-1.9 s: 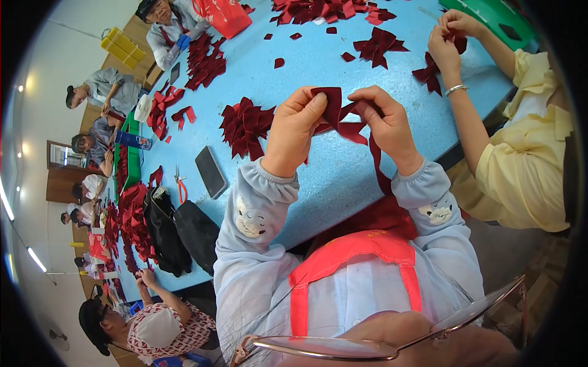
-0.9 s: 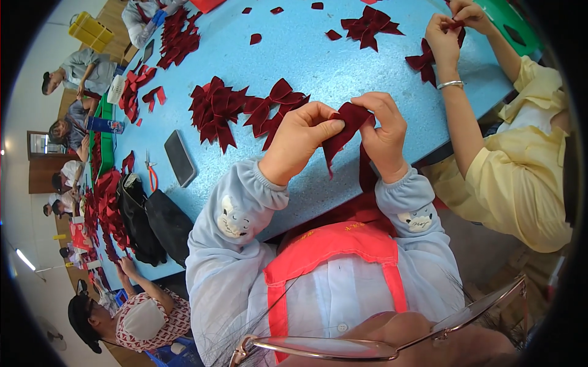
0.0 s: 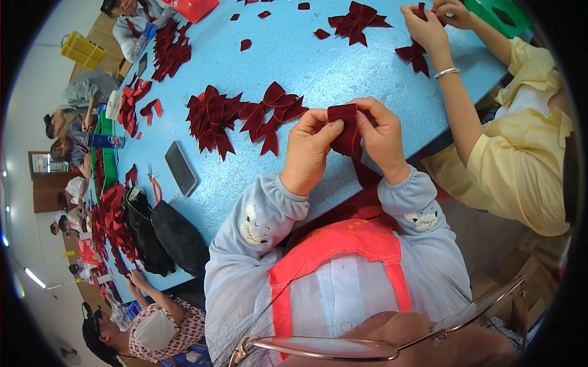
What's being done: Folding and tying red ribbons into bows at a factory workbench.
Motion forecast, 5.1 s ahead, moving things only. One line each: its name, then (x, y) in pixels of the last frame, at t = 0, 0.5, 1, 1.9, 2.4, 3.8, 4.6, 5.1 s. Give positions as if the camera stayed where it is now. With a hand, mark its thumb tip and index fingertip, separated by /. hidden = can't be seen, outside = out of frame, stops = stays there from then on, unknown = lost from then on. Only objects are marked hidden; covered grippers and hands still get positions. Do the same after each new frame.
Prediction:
dark red velvet ribbon: (346, 130) (344, 127) (340, 128) (342, 134) (328, 133) (331, 142) (330, 139) (335, 144)
left hand: (340, 124)/(339, 116) (337, 117)/(333, 113) (331, 111)/(327, 112) (329, 120)/(336, 113) (314, 120)/(325, 116) (326, 138)/(326, 128) (320, 134)/(321, 125) (327, 142)/(325, 135)
right hand: (357, 112)/(352, 105) (356, 121)/(351, 114) (356, 127)/(355, 120) (357, 127)/(358, 120) (347, 130)/(343, 124) (343, 134)/(340, 130) stops

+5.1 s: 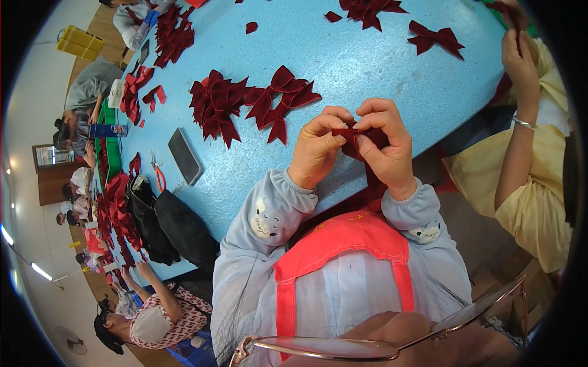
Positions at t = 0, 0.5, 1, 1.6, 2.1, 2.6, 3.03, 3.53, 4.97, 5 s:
dark red velvet ribbon: (355, 140) (352, 139) (345, 143) (338, 149) (337, 143) (339, 133) (344, 128) (336, 127) (340, 134) (342, 134)
left hand: (345, 137)/(343, 129) (343, 134)/(344, 125) (334, 139)/(342, 127) (328, 145)/(336, 131) (330, 133)/(341, 121) (324, 125)/(330, 115) (326, 120)/(332, 113) (322, 118)/(327, 110) (327, 124)/(336, 115) (328, 126)/(336, 116)
right hand: (362, 133)/(364, 124) (363, 129)/(363, 124) (366, 133)/(354, 132) (361, 142)/(349, 135) (360, 137)/(346, 129) (362, 131)/(356, 116) (360, 124)/(353, 111) (359, 128)/(351, 121) (361, 120)/(356, 112) (361, 119)/(357, 112)

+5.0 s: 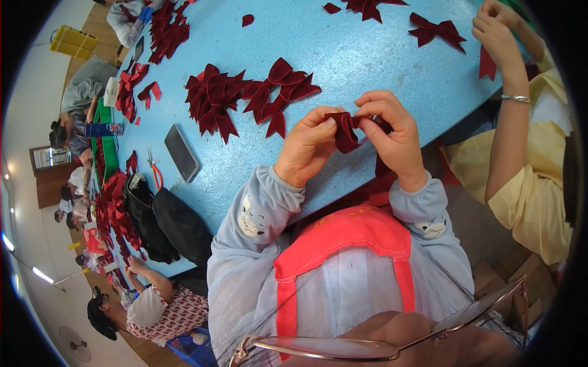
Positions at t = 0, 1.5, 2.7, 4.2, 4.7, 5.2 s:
dark red velvet ribbon: (348, 128) (357, 132) (356, 132) (362, 139) stops
left hand: (333, 120)/(342, 110) (341, 124)/(349, 116) (339, 119)/(349, 111) (350, 139)/(351, 131) (352, 139)/(354, 132) (346, 136)/(348, 123)
right hand: (368, 113)/(365, 105) (371, 124)/(370, 117) (378, 121)/(378, 119) (371, 128)/(371, 123) (370, 128)/(376, 123) (371, 134)/(368, 123)

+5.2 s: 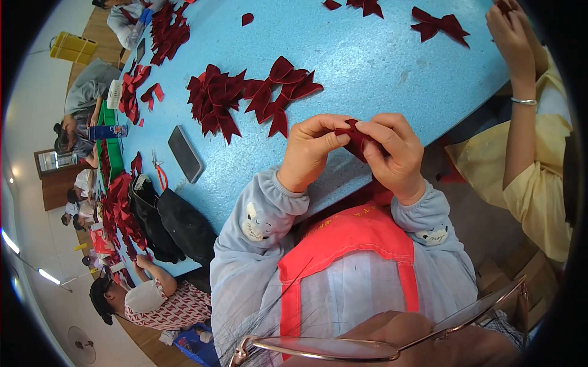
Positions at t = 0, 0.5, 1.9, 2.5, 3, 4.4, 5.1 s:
dark red velvet ribbon: (359, 141) (349, 134) (188, 296) (199, 283) (188, 279) (189, 277) (195, 271)
left hand: (347, 138)/(348, 125) (324, 122)/(331, 110) (180, 293)/(173, 287) (188, 277)/(176, 272) (180, 272)/(171, 275) (179, 277)/(171, 276) (184, 268)/(179, 266)
right hand: (372, 136)/(369, 125) (375, 126)/(368, 114) (184, 291)/(182, 290) (188, 270)/(187, 272) (173, 263)/(173, 265) (190, 266)/(188, 264) (192, 260)/(191, 259)

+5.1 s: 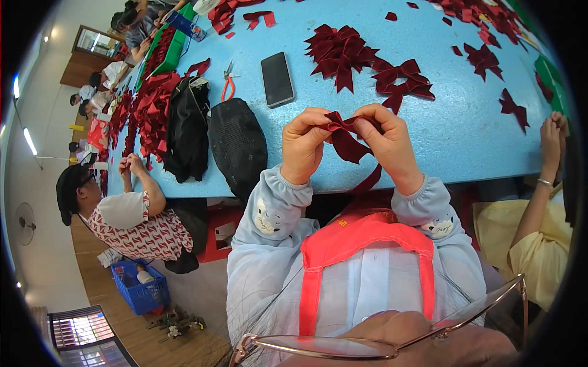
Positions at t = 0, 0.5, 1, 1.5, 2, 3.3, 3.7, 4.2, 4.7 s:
dark red velvet ribbon: (346, 137) (340, 126) (339, 146) (350, 166) (361, 148) (371, 135) (374, 126) (377, 133) (367, 129)
left hand: (329, 128)/(328, 121) (317, 116)/(315, 109) (323, 138)/(322, 130) (339, 154)/(340, 148) (347, 143)/(350, 136) (351, 126)/(355, 114) (348, 121)/(348, 111) (359, 132)/(361, 124) (353, 127)/(354, 117)
right hand: (360, 120)/(355, 119) (359, 114)/(352, 116) (352, 134)/(348, 128) (357, 142)/(353, 138) (361, 133)/(360, 128) (386, 126)/(378, 113) (387, 121)/(378, 115) (390, 115)/(377, 125) (378, 121)/(378, 116)

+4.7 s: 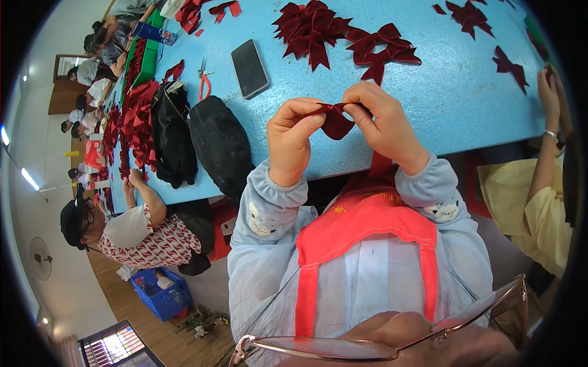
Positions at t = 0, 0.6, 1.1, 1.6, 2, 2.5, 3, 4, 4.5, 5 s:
dark red velvet ribbon: (338, 120) (336, 131) (324, 139) (316, 156) (333, 133) (393, 95) (415, 108) (398, 89) (407, 88) (435, 108)
left hand: (322, 120)/(320, 110) (319, 125)/(321, 110) (321, 144)/(316, 126) (310, 155)/(303, 146) (328, 136)/(325, 130) (377, 97)/(375, 88) (401, 114)/(402, 99) (394, 86)/(390, 79) (401, 79)/(400, 74) (415, 90)/(422, 79)
right hand: (350, 109)/(349, 103) (343, 124)/(342, 115) (334, 133)/(331, 126) (330, 149)/(321, 146) (349, 119)/(342, 112) (414, 84)/(412, 77) (433, 89)/(430, 87) (415, 97)/(421, 93) (414, 112)/(415, 100) (461, 111)/(464, 100)

